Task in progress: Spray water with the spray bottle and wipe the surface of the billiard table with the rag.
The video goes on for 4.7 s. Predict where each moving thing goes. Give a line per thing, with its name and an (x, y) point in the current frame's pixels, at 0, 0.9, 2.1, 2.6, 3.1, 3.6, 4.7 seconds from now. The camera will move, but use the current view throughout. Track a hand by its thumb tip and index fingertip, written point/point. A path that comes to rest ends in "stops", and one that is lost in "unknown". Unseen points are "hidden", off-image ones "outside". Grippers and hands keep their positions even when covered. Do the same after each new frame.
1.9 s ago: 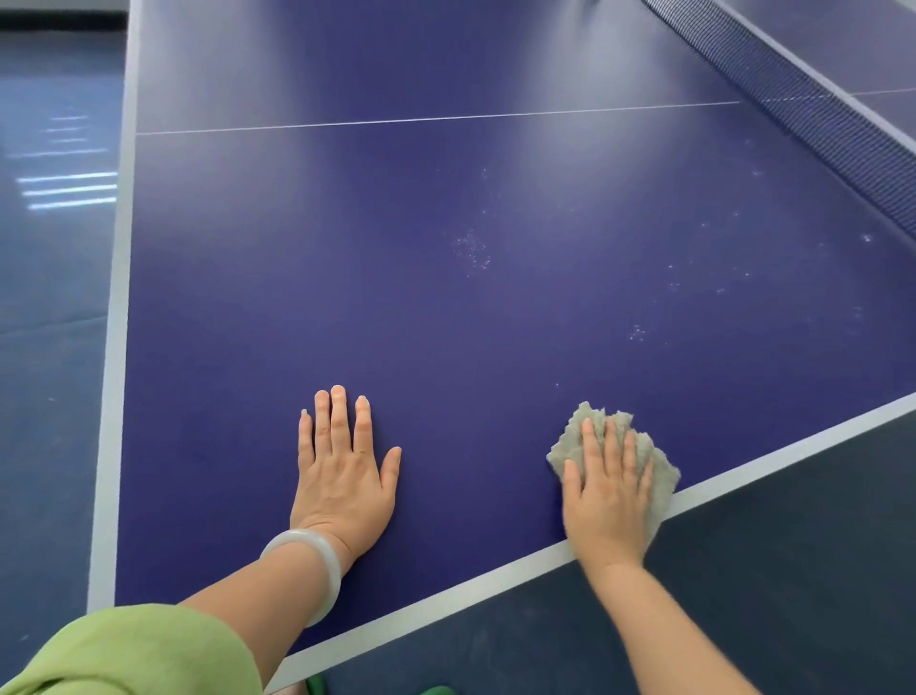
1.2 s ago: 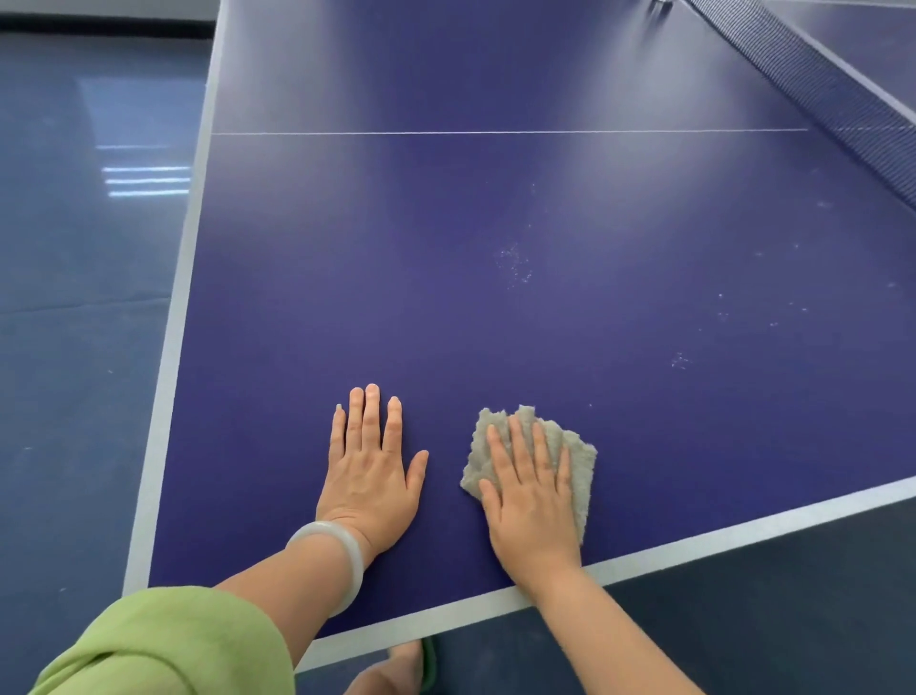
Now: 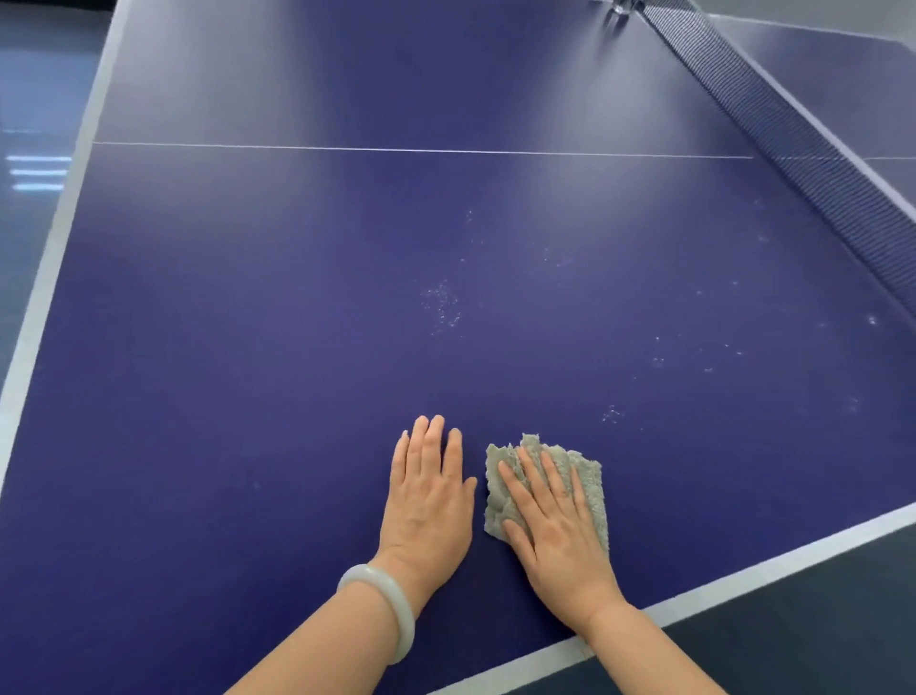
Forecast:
gray cleaning rag: (545, 493) (569, 453) (607, 491) (593, 558) (588, 583) (722, 539) (855, 495)
left hand: (467, 487)/(447, 439) (488, 486)/(454, 442) (488, 485)/(451, 441) (488, 483)/(455, 434) (487, 483)/(455, 436) (574, 465)/(544, 419) (640, 460)/(603, 416)
right hand: (510, 516)/(509, 460) (536, 471)/(542, 420) (575, 506)/(574, 456) (554, 578)/(559, 518) (550, 605)/(552, 542) (687, 541)/(696, 497) (818, 473)/(847, 450)

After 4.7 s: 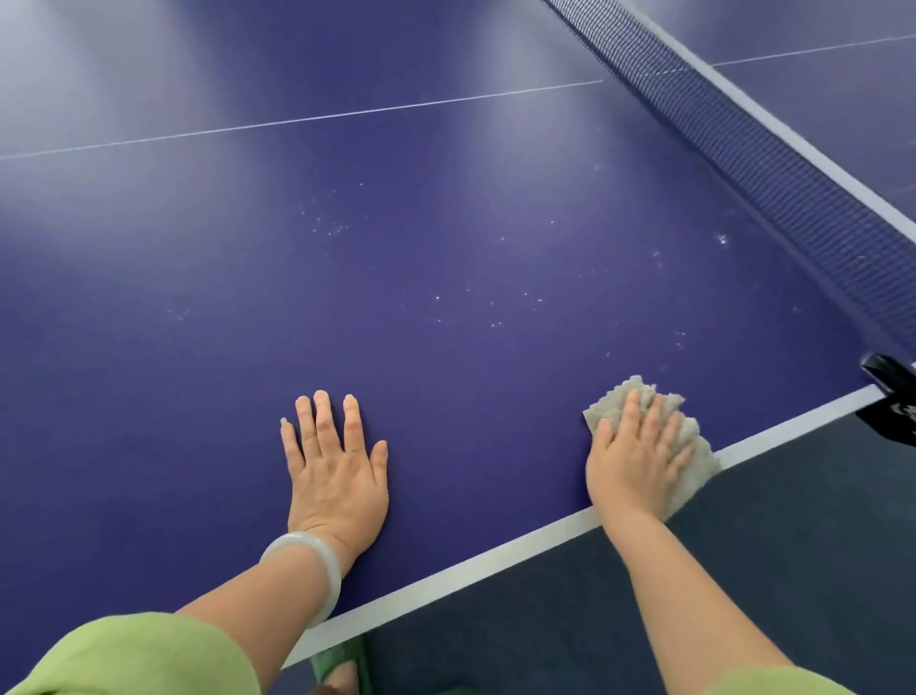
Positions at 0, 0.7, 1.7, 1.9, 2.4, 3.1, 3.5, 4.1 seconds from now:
gray cleaning rag: (650, 441) (628, 437) (668, 397) (734, 390) (750, 355) (735, 349) (829, 340) (835, 328)
left hand: (375, 438)/(341, 394) (378, 443)/(340, 406) (535, 413)/(511, 377) (535, 413)/(511, 377) (543, 395)/(511, 376) (643, 365)/(586, 339) (632, 369)/(581, 352) (636, 369)/(582, 347)
right hand: (609, 422)/(646, 391) (590, 443)/(601, 398) (637, 402)/(644, 361) (695, 374)/(729, 348) (712, 347)/(735, 315) (704, 352)/(707, 315) (797, 344)/(794, 312) (794, 322)/(807, 292)

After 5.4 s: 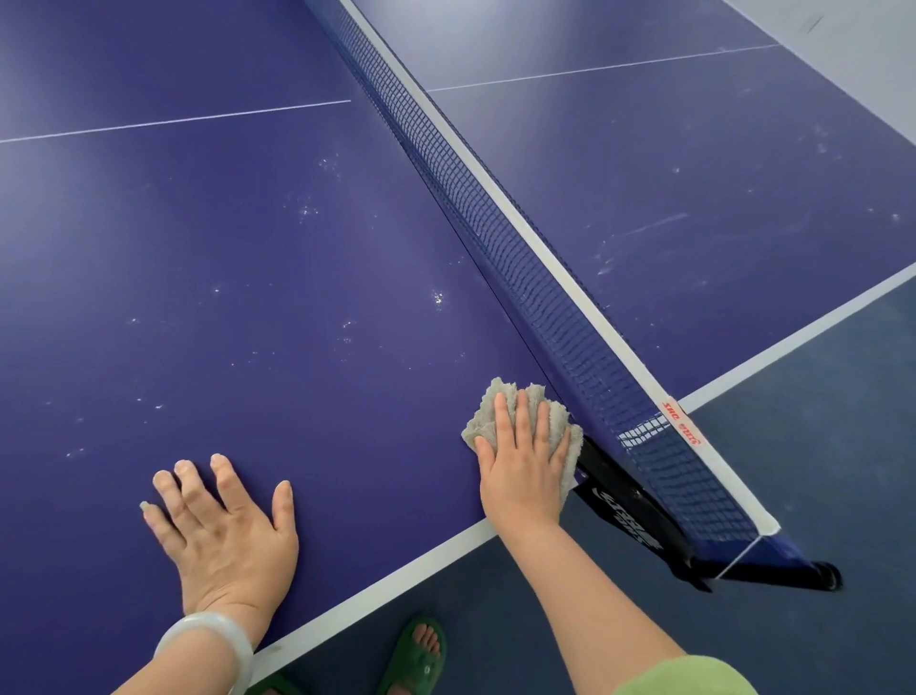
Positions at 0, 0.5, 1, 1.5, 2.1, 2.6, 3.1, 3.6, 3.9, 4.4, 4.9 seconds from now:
gray cleaning rag: (524, 433) (482, 416) (474, 374) (427, 375) (388, 325) (420, 273) (458, 305) (484, 360) (493, 325) (455, 411) (386, 393)
right hand: (484, 436)/(513, 393) (446, 418)/(466, 374) (444, 382)/(457, 339) (392, 381)/(414, 337) (357, 332)/(372, 290) (389, 274)/(408, 245) (425, 308)/(437, 275) (452, 371)/(465, 333) (468, 334)/(480, 299) (424, 427)/(438, 380) (354, 415)/(362, 365)

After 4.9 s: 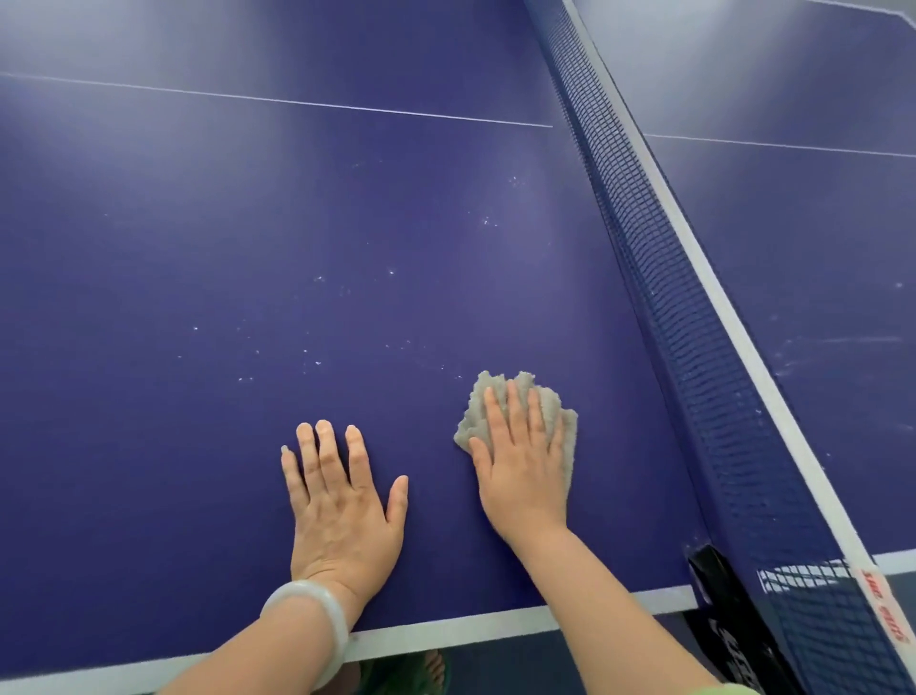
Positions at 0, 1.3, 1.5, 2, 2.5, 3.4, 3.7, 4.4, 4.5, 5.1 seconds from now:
gray cleaning rag: (518, 426) (420, 358) (469, 322) (591, 294) (533, 251) (540, 144) (446, 192) (561, 205) (558, 219) (507, 241)
left hand: (397, 480)/(345, 442) (387, 473)/(342, 446) (385, 488)/(342, 453) (479, 319)/(462, 281) (478, 328)/(460, 299) (477, 323)/(462, 291) (477, 324)/(461, 294) (477, 323)/(460, 293) (478, 322)/(461, 292) (400, 433)/(390, 379)
right hand: (482, 436)/(502, 389) (385, 372)/(401, 326) (438, 336)/(445, 294) (564, 297)/(577, 266) (507, 268)/(505, 232) (514, 142)/(530, 125) (426, 208)/(412, 184) (534, 200)/(549, 177) (528, 213)/(548, 190) (478, 244)/(491, 216)

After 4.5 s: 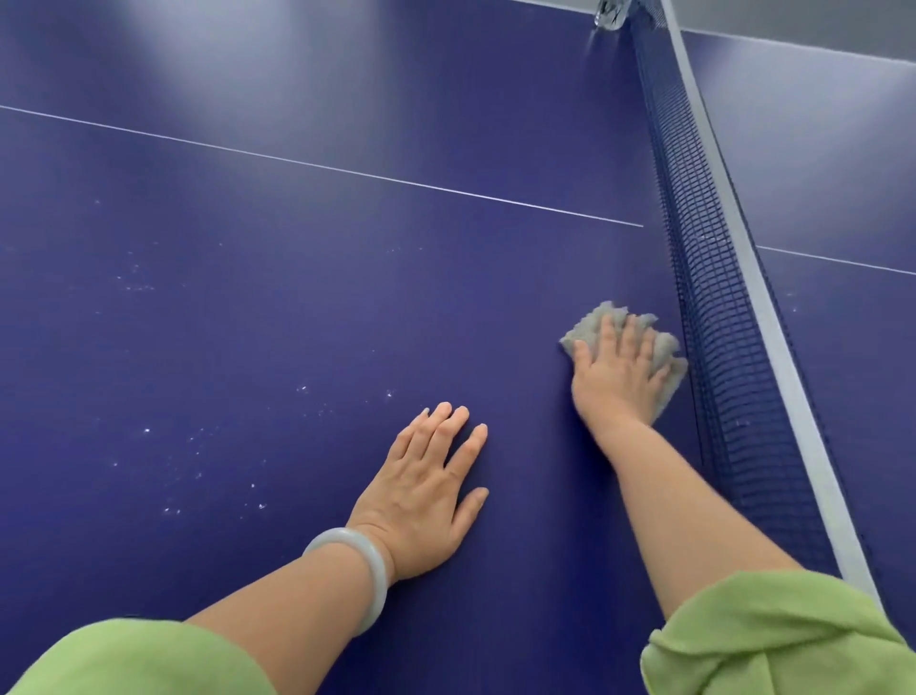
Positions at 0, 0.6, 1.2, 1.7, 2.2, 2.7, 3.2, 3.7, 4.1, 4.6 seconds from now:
gray cleaning rag: (624, 354) (548, 376) (509, 413) (495, 411) (409, 432) (385, 509) (343, 524) (316, 496) (292, 403) (230, 395)
left hand: (479, 490)/(471, 434) (323, 648)/(339, 553) (311, 650)/(330, 558) (311, 650)/(328, 558) (307, 651)/(329, 558) (65, 593)/(65, 510) (46, 583)/(36, 506) (45, 582)/(29, 502) (42, 587)/(26, 503) (51, 584)/(18, 503)
right hand: (585, 342)/(618, 313) (509, 374)/(535, 338) (462, 397)/(505, 366) (453, 399)/(490, 367) (367, 441)/(387, 388) (341, 502)/(383, 448) (293, 514)/(355, 459) (267, 494)/(315, 438) (236, 409)/(273, 360) (179, 409)/(212, 356)

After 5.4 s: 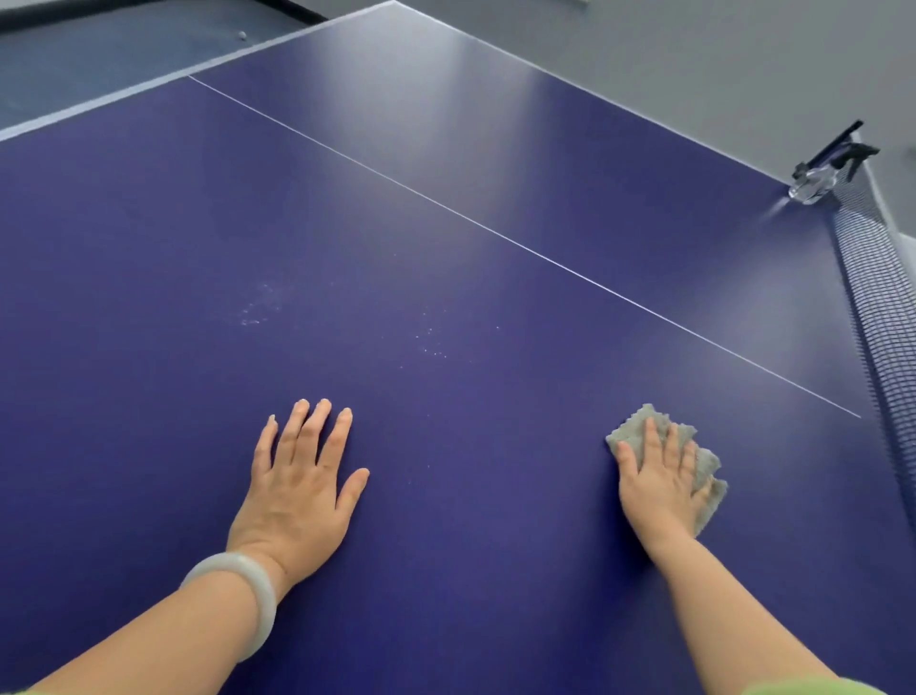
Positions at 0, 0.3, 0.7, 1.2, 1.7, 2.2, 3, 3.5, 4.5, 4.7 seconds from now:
gray cleaning rag: (666, 461) (617, 408) (609, 357) (616, 335) (412, 317) (393, 358) (499, 462) (447, 489) (344, 453) (351, 518)
left hand: (358, 468)/(335, 425) (358, 467)/(335, 425) (360, 467)/(337, 420) (356, 469)/(335, 424) (357, 469)/(336, 421) (355, 470)/(334, 427) (197, 503)/(207, 445) (201, 515)/(210, 446) (168, 495)/(196, 435) (87, 431)/(82, 376)
right hand: (626, 446)/(654, 421) (582, 414)/(587, 376) (577, 349)/(600, 327) (584, 319)/(609, 309) (383, 331)/(375, 298) (353, 371)/(356, 331) (468, 448)/(499, 415) (420, 496)/(437, 446) (309, 462)/(334, 412) (310, 514)/(354, 468)

